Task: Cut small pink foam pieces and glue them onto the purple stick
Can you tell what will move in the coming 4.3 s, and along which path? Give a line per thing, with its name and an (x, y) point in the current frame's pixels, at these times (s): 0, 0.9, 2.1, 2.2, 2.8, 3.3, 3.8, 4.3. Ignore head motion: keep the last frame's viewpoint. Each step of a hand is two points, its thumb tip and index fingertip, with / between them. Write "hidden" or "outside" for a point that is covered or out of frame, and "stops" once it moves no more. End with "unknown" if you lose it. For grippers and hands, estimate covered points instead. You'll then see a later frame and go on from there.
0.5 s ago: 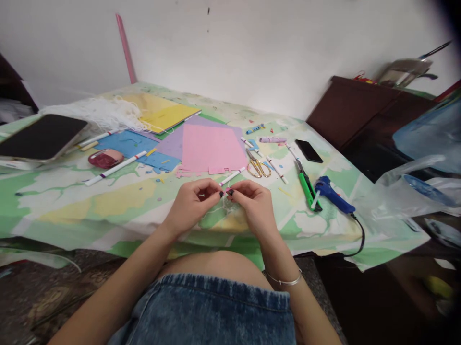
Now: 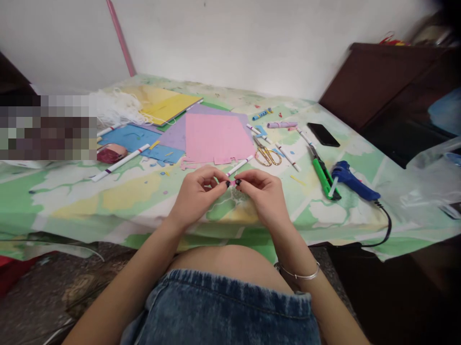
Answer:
right hand: (239, 184)/(236, 178) (239, 182)/(237, 176) (238, 180)/(237, 182) (238, 182)/(236, 183) (236, 185)/(236, 189) stops

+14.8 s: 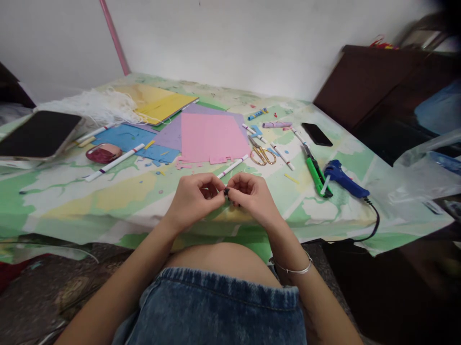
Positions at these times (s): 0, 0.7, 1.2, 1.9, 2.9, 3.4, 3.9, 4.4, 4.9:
left hand: (223, 193)/(225, 193) (225, 192)/(221, 189) (224, 191)/(221, 187) (222, 192)/(223, 187) (225, 188)/(220, 181) (226, 188)/(222, 181) (222, 189)/(225, 189) (224, 190)/(224, 191) (224, 192)/(223, 193)

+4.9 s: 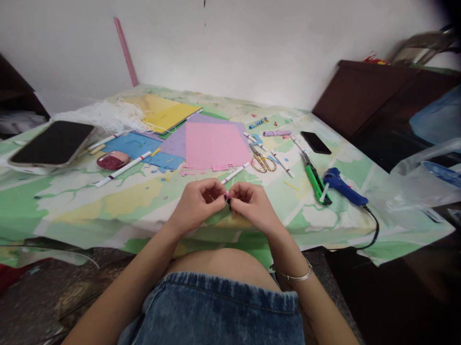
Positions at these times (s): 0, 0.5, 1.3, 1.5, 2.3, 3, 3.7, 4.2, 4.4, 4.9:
small pink foam piece: (228, 196) (230, 195) (217, 176) (210, 173) (204, 163) (219, 152) (225, 156) stops
gold-handled scissors: (260, 160) (260, 160) (256, 152) (256, 154) (279, 154) (221, 186) (222, 185) stops
left hand: (226, 198)/(226, 199) (231, 199)/(228, 200) (214, 175)/(216, 179) (206, 174)/(210, 176) (202, 165)/(207, 165) (216, 154)/(222, 152) (222, 160)/(226, 155) stops
right hand: (232, 203)/(229, 201) (233, 203)/(232, 203) (258, 160)/(258, 158) (260, 159)/(263, 157) (267, 153)/(272, 162) (211, 192)/(226, 200) (211, 189)/(221, 193) (213, 189)/(221, 191) (213, 188)/(221, 192) (215, 190)/(227, 199)

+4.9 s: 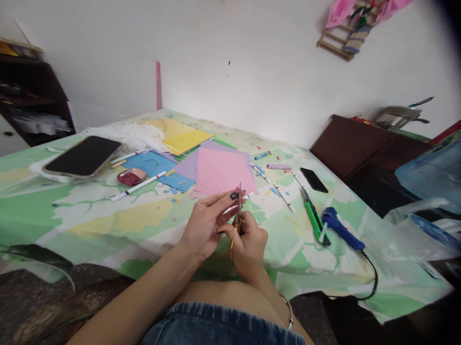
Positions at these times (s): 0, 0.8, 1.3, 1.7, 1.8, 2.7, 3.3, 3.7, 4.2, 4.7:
gold-handled scissors: (238, 218) (240, 224) (241, 224) (245, 224) (245, 225) (247, 226) (248, 229) (250, 233) stops
right hand: (225, 219)/(235, 230) (226, 225)/(238, 235) (227, 226)/(240, 238) (228, 226)/(244, 239) (227, 227)/(244, 240) (231, 229)/(245, 238) (230, 235)/(249, 244) (232, 240)/(251, 248) stops

